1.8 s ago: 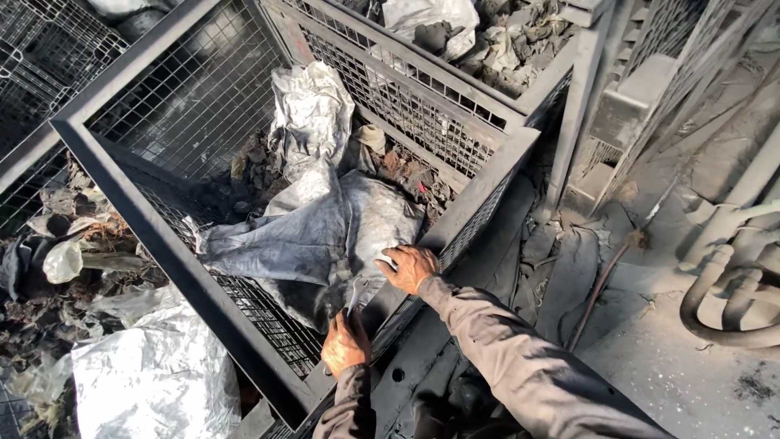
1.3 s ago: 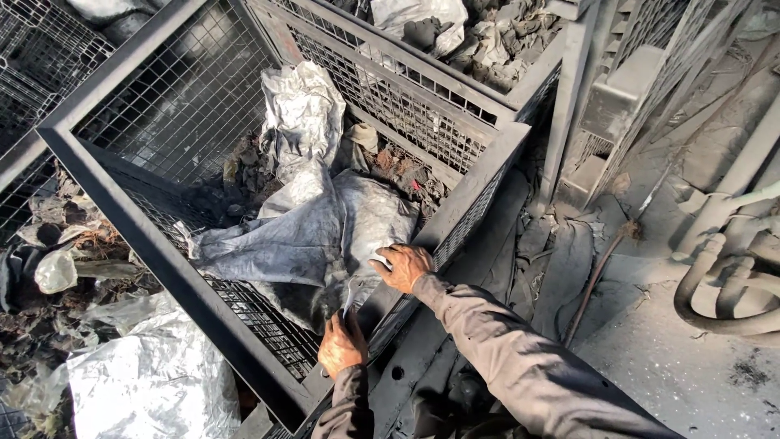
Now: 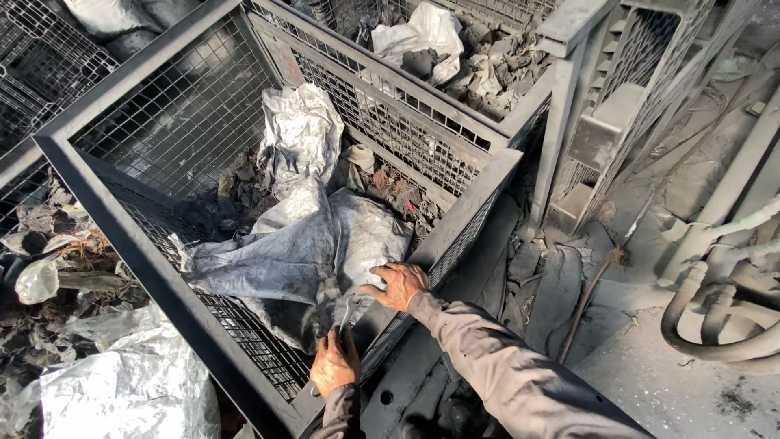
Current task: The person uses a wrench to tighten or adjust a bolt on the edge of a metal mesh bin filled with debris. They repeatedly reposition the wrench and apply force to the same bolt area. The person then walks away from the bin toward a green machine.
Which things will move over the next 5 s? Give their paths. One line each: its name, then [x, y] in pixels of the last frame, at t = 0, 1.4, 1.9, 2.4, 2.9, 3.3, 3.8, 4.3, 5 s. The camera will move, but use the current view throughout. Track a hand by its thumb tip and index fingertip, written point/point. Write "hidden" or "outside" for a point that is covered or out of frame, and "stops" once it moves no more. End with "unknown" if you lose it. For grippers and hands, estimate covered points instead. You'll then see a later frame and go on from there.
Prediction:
right hand: [361, 289]/[374, 269] [363, 287]/[374, 270] [364, 285]/[375, 269] [365, 285]/[376, 270] [364, 286]/[375, 270] [365, 284]/[375, 272] [359, 284]/[371, 272] [361, 283]/[370, 268] [351, 291]/[362, 281]

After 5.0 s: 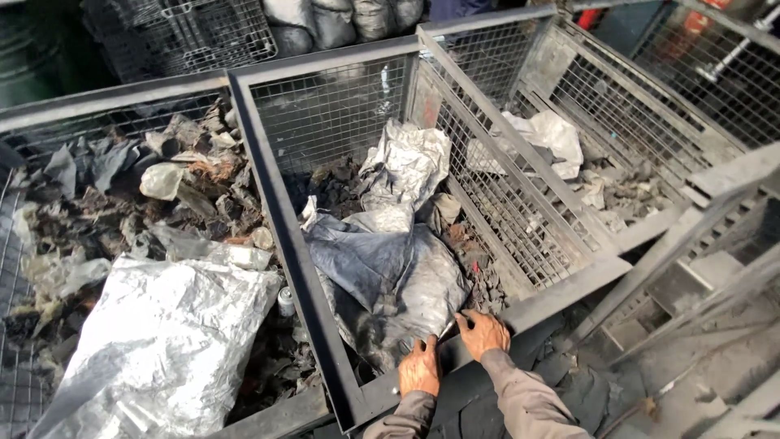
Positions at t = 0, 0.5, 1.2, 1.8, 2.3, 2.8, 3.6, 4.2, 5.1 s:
left hand: [431, 357]/[431, 341] [444, 347]/[432, 347] stops

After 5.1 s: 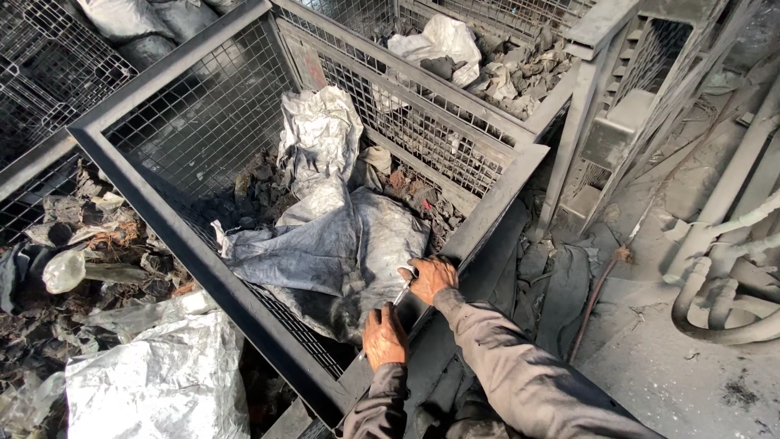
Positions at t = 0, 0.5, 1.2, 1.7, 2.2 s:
silver combination wrench: [394, 305] [394, 304] [373, 298] outside outside
left hand: [394, 313]/[388, 303] [393, 313]/[387, 303] [384, 301]/[375, 287] outside outside
right hand: [399, 269]/[411, 262] [398, 269]/[410, 263] outside outside outside

